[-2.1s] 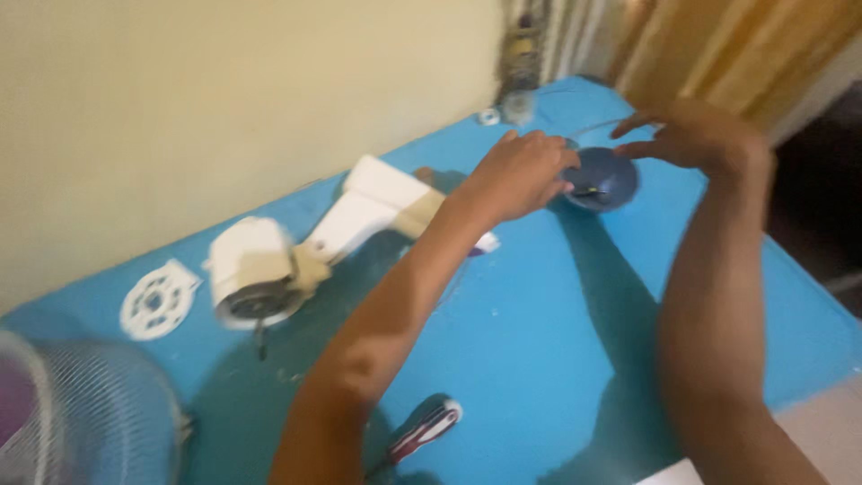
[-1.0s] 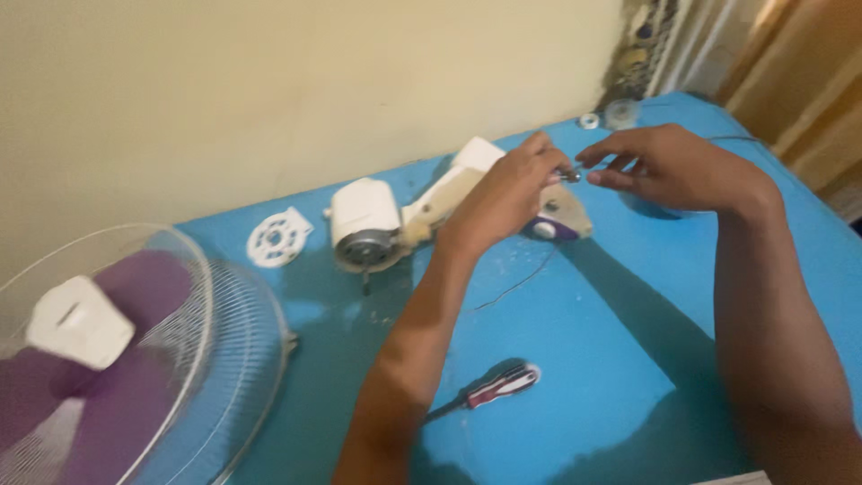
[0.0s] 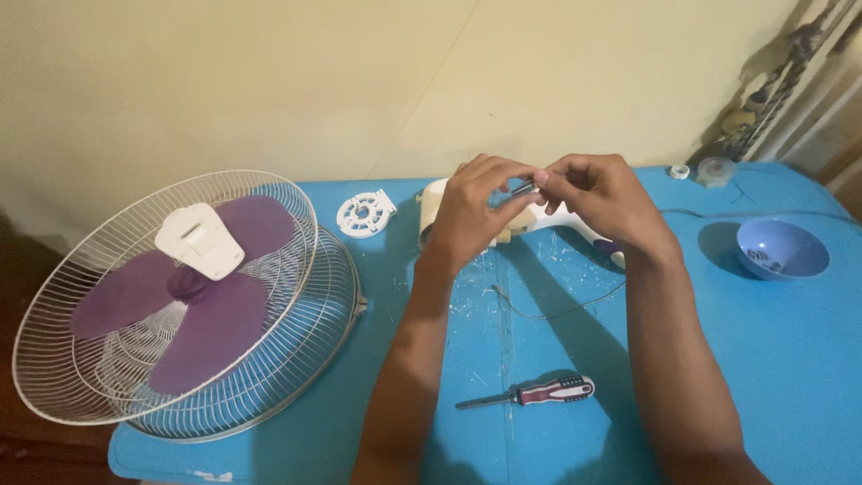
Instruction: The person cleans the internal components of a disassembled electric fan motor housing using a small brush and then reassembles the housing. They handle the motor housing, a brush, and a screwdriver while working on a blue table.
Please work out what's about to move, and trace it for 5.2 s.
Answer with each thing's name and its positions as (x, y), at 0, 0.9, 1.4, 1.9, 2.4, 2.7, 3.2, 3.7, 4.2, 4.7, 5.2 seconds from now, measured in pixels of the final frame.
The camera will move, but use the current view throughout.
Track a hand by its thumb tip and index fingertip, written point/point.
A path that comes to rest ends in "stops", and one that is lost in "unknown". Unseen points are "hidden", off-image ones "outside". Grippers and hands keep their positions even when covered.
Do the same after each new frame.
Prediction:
left hand: (537, 196)/(535, 172) (529, 197)/(528, 179) (534, 195)/(532, 182) (533, 198)/(532, 185) (533, 198)/(530, 185) (534, 200)/(532, 185) (534, 200)/(532, 185) (533, 200)/(531, 182) (533, 199)/(531, 187) stops
right hand: (542, 177)/(537, 186) (535, 186)/(533, 191) (543, 180)/(537, 179) (543, 187)/(540, 177) (544, 195)/(541, 182) (542, 182)/(537, 184) (541, 187)/(539, 182) (543, 187)/(535, 183) (539, 196)/(532, 183) stops

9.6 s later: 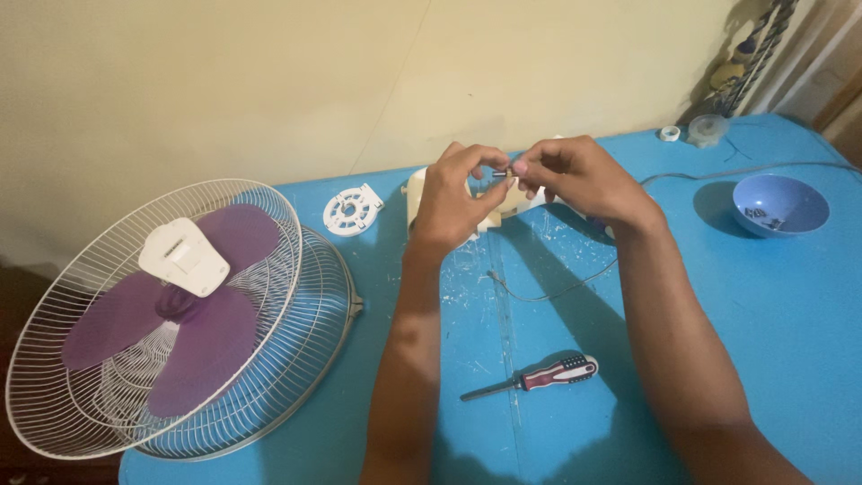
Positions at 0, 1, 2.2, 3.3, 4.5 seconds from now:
left hand: (511, 183)/(506, 159) (512, 180)/(505, 160) (509, 184)/(508, 159) (505, 166)/(501, 153) (511, 177)/(509, 157)
right hand: (519, 167)/(517, 179) (520, 176)/(513, 149) (517, 159)/(506, 165) (514, 170)/(505, 146) (520, 154)/(511, 166)

